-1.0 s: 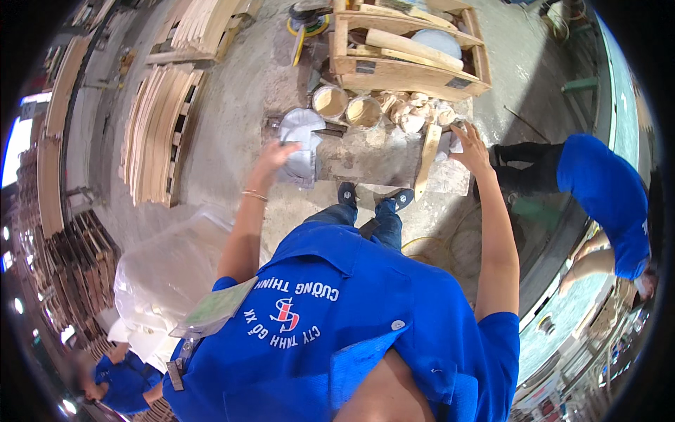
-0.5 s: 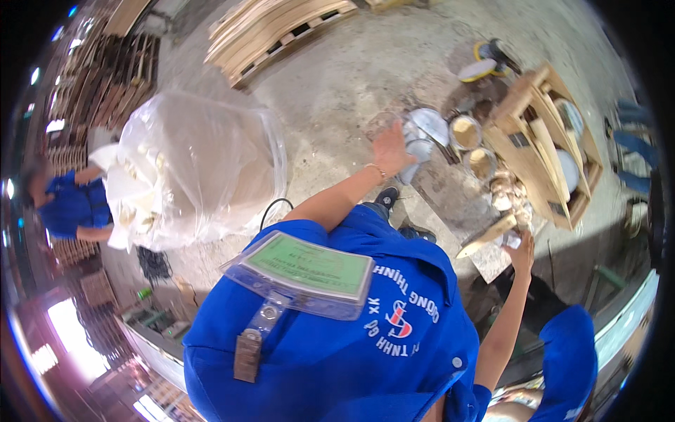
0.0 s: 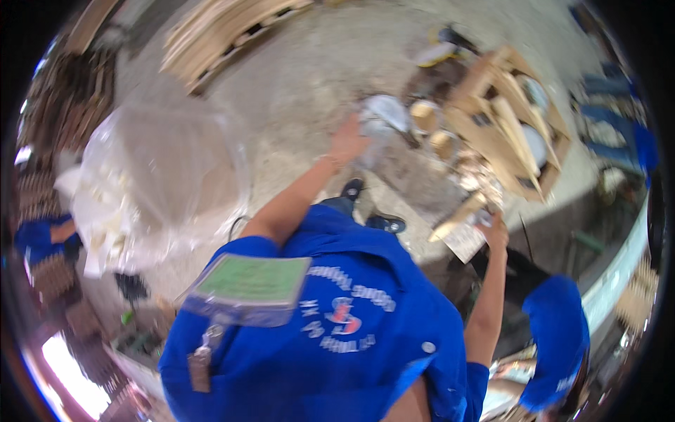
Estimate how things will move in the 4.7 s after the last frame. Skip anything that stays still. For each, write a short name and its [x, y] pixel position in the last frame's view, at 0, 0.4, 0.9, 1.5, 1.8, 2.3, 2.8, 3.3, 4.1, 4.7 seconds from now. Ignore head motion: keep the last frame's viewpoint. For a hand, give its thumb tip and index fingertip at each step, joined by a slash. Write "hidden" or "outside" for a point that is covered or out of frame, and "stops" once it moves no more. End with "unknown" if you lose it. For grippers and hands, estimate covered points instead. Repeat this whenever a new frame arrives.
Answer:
bunch of worn gray sanding discs: [372, 146] [371, 144] [367, 127] [388, 147] [395, 143] [410, 125] [489, 277] [488, 323] [494, 350] [497, 353]
folded pale sandpaper piece: [483, 218] [479, 223] [482, 251] [467, 253] [464, 250] [473, 265] [494, 256] hidden hidden hidden
left hand: [371, 138]/[354, 110] [368, 135]/[355, 120] [357, 127]/[351, 115] [366, 158]/[373, 140] [374, 152]/[383, 133] [383, 116]/[397, 99] [491, 249]/[493, 238] [501, 295]/[496, 296] [501, 329]/[492, 331] [501, 336]/[490, 338]
right hand: [475, 223]/[493, 209] [479, 230]/[489, 226] [483, 256]/[485, 260] [467, 256]/[467, 261] [463, 255]/[463, 257] [471, 269]/[467, 265] [485, 269]/[481, 252] [464, 366]/[469, 358] [451, 384]/[457, 379] [450, 386]/[455, 381]

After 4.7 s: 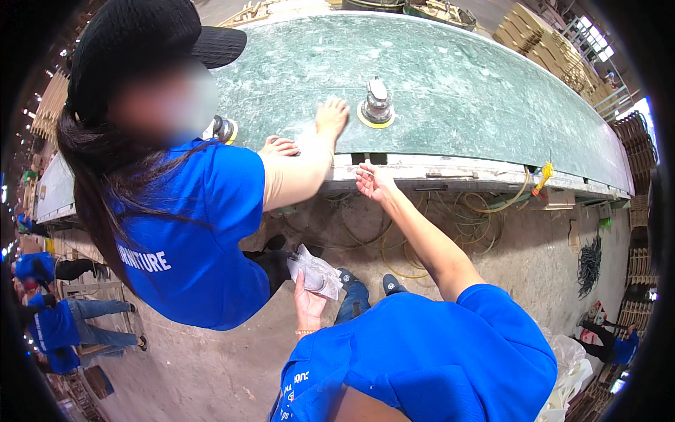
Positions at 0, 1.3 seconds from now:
bunch of worn gray sanding discs: [315, 275] [322, 258]
left hand: [298, 270]/[311, 261] [308, 250]/[316, 244]

